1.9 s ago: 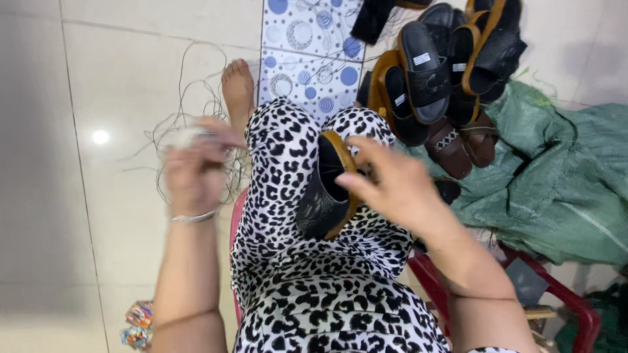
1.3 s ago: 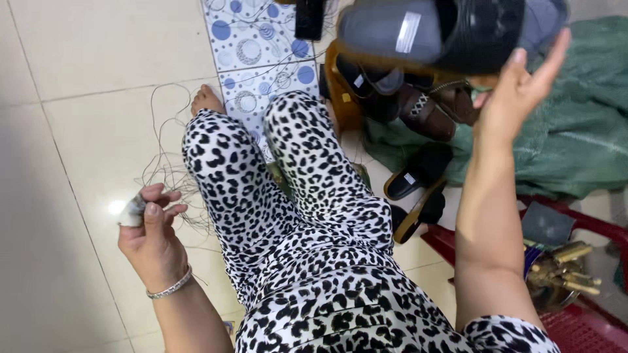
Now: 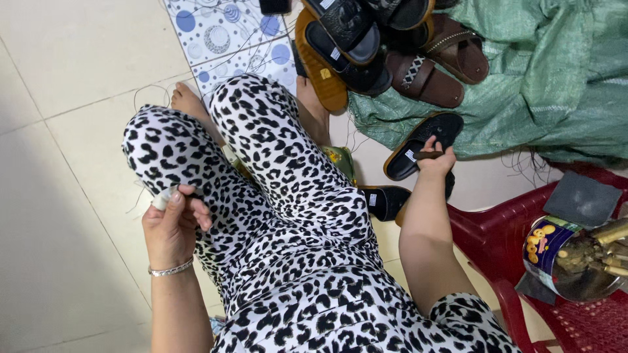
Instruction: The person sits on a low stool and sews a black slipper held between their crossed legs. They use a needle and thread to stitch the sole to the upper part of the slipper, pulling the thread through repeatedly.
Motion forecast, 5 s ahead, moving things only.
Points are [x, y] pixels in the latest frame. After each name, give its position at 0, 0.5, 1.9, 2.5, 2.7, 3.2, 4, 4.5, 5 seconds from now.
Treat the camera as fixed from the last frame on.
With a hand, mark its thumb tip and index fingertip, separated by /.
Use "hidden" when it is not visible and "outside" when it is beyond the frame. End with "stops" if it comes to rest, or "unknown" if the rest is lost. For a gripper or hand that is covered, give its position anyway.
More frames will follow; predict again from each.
black slipper with tan sole: [422, 144] [396, 71] [183, 175] [187, 149] [185, 144] [178, 144] [238, 140] [240, 139] [242, 146]
wooden-handled sewing awl: [428, 155] [409, 149] [324, 157] [297, 179] [306, 178] [289, 180] [311, 186] stops
tangled black thread: [147, 100] [147, 100] [147, 100] [147, 100] [147, 100] [147, 100] [181, 186] [131, 173] [45, 216]
left hand: [177, 194]/[188, 189] [197, 197]/[207, 192] [257, 215]/[223, 191] [291, 207]/[241, 155] [292, 203]/[245, 155] [287, 201]/[244, 150] [183, 189]/[172, 199] [64, 186]/[75, 192] outside
right hand: [452, 147]/[439, 145] [429, 114]/[408, 112] [326, 158]/[322, 111] [316, 191]/[290, 184] [323, 189]/[297, 180] [310, 186]/[295, 170] [317, 148]/[319, 153] [316, 137]/[318, 146] [355, 116]/[351, 119]

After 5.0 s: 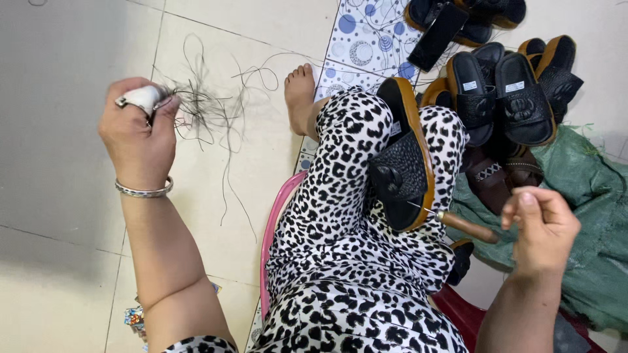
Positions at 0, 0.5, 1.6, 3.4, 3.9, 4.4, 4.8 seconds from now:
black slipper with tan sole: [403, 157] [403, 157] [408, 160] [445, 197] stops
wooden-handled sewing awl: [462, 226] hidden [437, 214] hidden hidden hidden hidden
tangled black thread: [201, 106] [266, 149] [279, 144] [227, 189] [200, 149] [278, 192] [321, 173]
left hand: [174, 98]/[172, 101] [271, 146]/[267, 142] [393, 216]/[393, 202] unknown
right hand: [521, 193]/[514, 193] [432, 224]/[423, 219] [435, 217]/[432, 197] outside unknown

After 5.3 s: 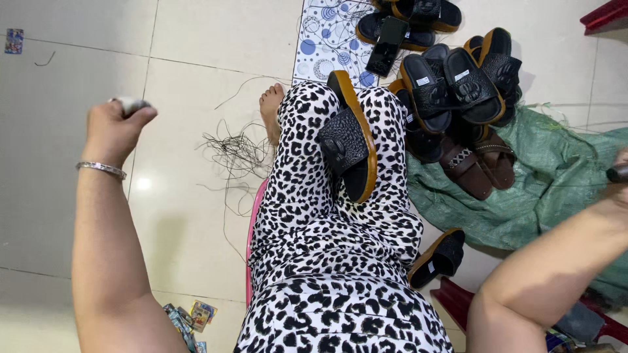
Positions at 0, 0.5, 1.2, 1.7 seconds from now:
wooden-handled sewing awl: [617, 174] [559, 180] [437, 192] [492, 208]
tangled black thread: [237, 152] [227, 165] [230, 164] [222, 168]
left hand: [159, 112]/[150, 111] [367, 201]/[382, 136] [214, 95]/[208, 91] [197, 88]/[186, 89]
right hand: outside [371, 154]/[371, 164] [456, 143]/[458, 161] [568, 179]/[550, 184]

